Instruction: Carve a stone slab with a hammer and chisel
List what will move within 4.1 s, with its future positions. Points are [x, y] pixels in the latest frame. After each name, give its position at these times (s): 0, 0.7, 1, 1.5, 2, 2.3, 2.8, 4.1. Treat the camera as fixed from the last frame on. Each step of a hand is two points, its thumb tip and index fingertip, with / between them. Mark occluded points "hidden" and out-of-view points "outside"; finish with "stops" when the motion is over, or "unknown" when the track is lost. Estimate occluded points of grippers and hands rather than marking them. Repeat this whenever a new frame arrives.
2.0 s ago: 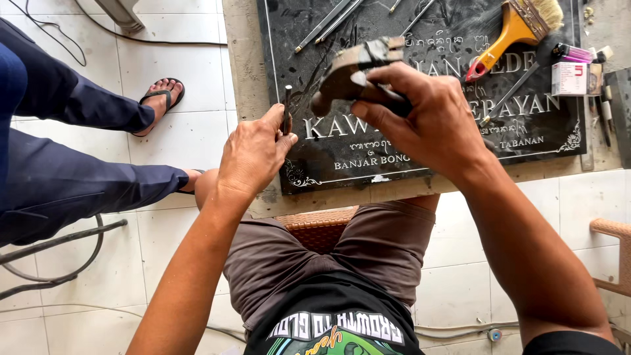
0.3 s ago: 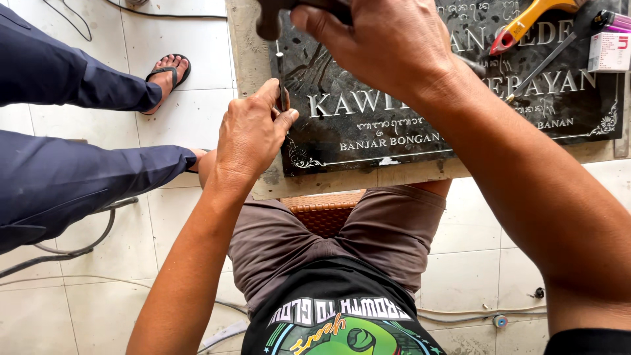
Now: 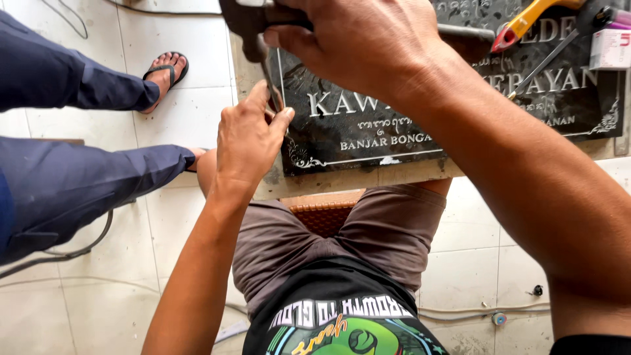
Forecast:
claw hammer: [301, 16] [244, 22] [247, 46] [263, 26] [282, 3] [304, 12] [332, 3] [349, 26]
thin metal chisel: [273, 91] [256, 107] [261, 108] [267, 100] [274, 95] [283, 94] [290, 94] [275, 93]
left hand: [291, 112]/[277, 112] [281, 113]/[270, 118] [281, 115]/[270, 119] [287, 115]/[275, 118] [292, 114]/[278, 116] [298, 113]/[279, 116] [299, 116]/[292, 116] [289, 111]/[280, 102]
right hand: [273, 32]/[287, 9] [222, 41]/[259, 33] [214, 49]/[250, 41] [231, 43]/[261, 28] [259, 30]/[278, 17] [278, 27]/[292, 11] [315, 29]/[311, 7] [336, 45]/[331, 28]

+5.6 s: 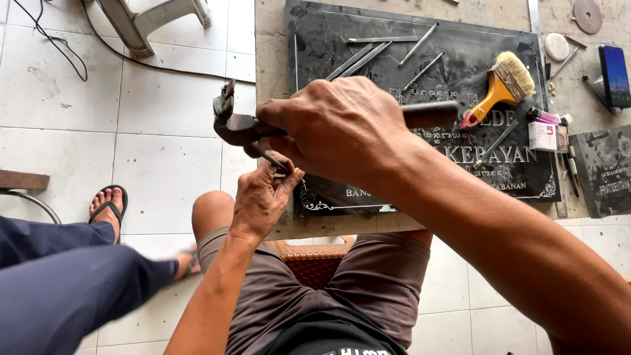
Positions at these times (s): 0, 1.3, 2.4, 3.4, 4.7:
claw hammer: [281, 125] [323, 82] [314, 95] [342, 72] [385, 81]
thin metal chisel: [278, 165] [278, 149] [289, 150] [301, 141] [323, 142]
left hand: [299, 171]/[289, 170] [298, 157]/[287, 154] [305, 159]/[294, 161] [313, 162]/[301, 159] [324, 165]/[318, 164]
right hand: [258, 131]/[273, 117] [310, 97]/[325, 87] [286, 96]/[302, 91] [319, 87]/[328, 89] [370, 94]/[366, 93]

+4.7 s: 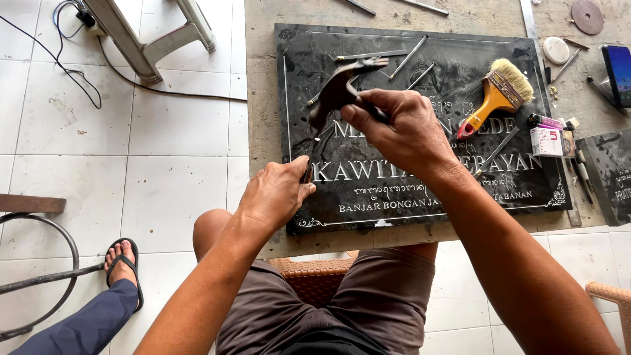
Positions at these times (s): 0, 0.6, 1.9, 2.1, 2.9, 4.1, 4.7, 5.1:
claw hammer: [362, 102] [371, 110] [263, 122] [277, 117] [321, 110] [380, 132] [379, 143] [367, 152]
thin metal chisel: [310, 163] [301, 157] [269, 179] [273, 175] [291, 171] [219, 181] [228, 172] [289, 165]
left hand: [311, 185]/[305, 184] [309, 183]/[305, 180] [291, 188]/[280, 189] [295, 188]/[284, 188] [304, 191]/[296, 186] [246, 189]/[252, 182] [260, 185]/[250, 177] [300, 176]/[293, 170]
right hand: [347, 116]/[344, 115] [354, 117]/[351, 115] [241, 139]/[259, 127] [251, 132]/[271, 123] [294, 113]/[308, 116] [369, 155]/[367, 138] [366, 164]/[366, 152] [359, 168]/[355, 150]

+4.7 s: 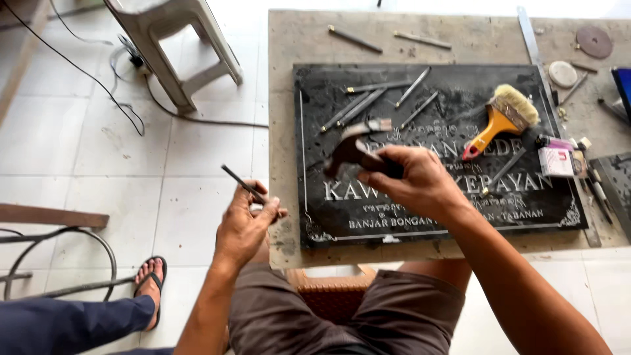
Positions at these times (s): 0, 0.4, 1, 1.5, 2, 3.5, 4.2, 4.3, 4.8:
claw hammer: [377, 163] [363, 171] [372, 151] [373, 137] [369, 137] [283, 138] [302, 139] [310, 131] [361, 139]
thin metal chisel: [248, 188] [300, 182] [314, 180] [320, 181] [316, 178] [283, 187] [290, 185] [279, 177] [315, 178]
left hand: [275, 199]/[267, 192] [310, 192]/[304, 187] [316, 195]/[314, 189] [316, 196]/[313, 194] [316, 196]/[312, 192] [300, 194]/[291, 198] [301, 192]/[292, 194] [302, 187]/[291, 188] [314, 198]/[307, 190]
right hand: [366, 181]/[366, 171] [355, 184]/[353, 169] [365, 165]/[364, 156] [368, 151]/[366, 144] [362, 152]/[359, 143] [276, 154]/[292, 145] [292, 147]/[306, 140] [301, 144]/[309, 135] [351, 155]/[354, 134]

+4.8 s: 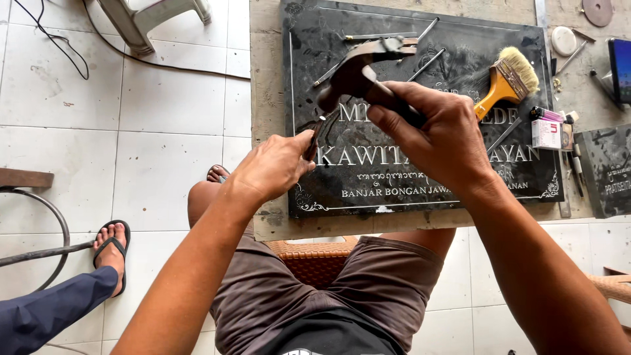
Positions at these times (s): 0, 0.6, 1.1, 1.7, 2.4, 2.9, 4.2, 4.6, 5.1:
claw hammer: [383, 96] [365, 90] [314, 79] [269, 119] [247, 128] [311, 108] [309, 77] [319, 91] [333, 76]
thin metal chisel: [314, 141] [306, 143] [285, 148] [267, 163] [264, 168] hidden [278, 150] [284, 149] [294, 147]
left hand: [312, 165]/[304, 155] [307, 168]/[300, 159] [300, 168]/[292, 162] [291, 172]/[280, 172] [289, 177]/[278, 173] [298, 211]/[309, 189] [296, 161]/[287, 161] [301, 163]/[291, 159] [307, 162]/[296, 158]
right hand: [370, 115]/[373, 90] [355, 108]/[353, 86] [303, 104]/[304, 87] [255, 132]/[272, 110] [242, 147]/[269, 133] [298, 118]/[297, 89] [295, 96]/[308, 85] [302, 103]/[316, 94] [319, 100]/[325, 92]

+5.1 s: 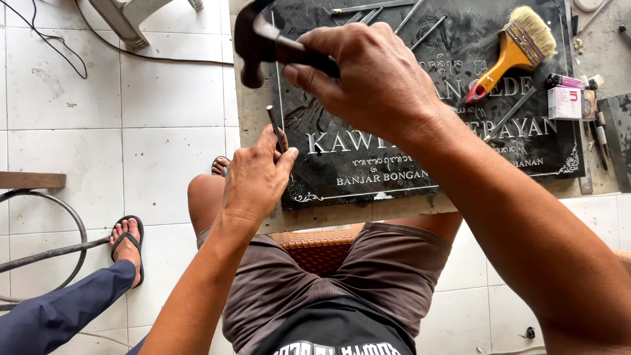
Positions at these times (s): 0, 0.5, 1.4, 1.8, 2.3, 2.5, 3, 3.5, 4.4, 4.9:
claw hammer: [304, 54] [334, 71] [364, 76] [310, 108] [247, 94] [277, 84] [311, 67] [360, 62] [299, 148] [290, 91]
thin metal chisel: [279, 135] [290, 135] [296, 130] [254, 155] [262, 151] [268, 143] [285, 139] [274, 143] [254, 151] [266, 143]
left hand: [294, 150]/[282, 147] [301, 152]/[286, 146] [303, 151]/[288, 144] [282, 164]/[267, 161] [285, 163]/[274, 163] [289, 163]/[279, 159] [298, 162]/[291, 158] [286, 202]/[295, 179] [279, 157]/[268, 145] [282, 153]/[272, 148]
right hand: [290, 83]/[298, 74] [320, 81]/[326, 82] [351, 91]/[351, 83] [297, 121]/[295, 87] [231, 110]/[253, 95] [255, 100]/[276, 90] [295, 91]/[299, 82] [348, 84]/[346, 70] [282, 170]/[298, 148] [268, 112]/[274, 91]

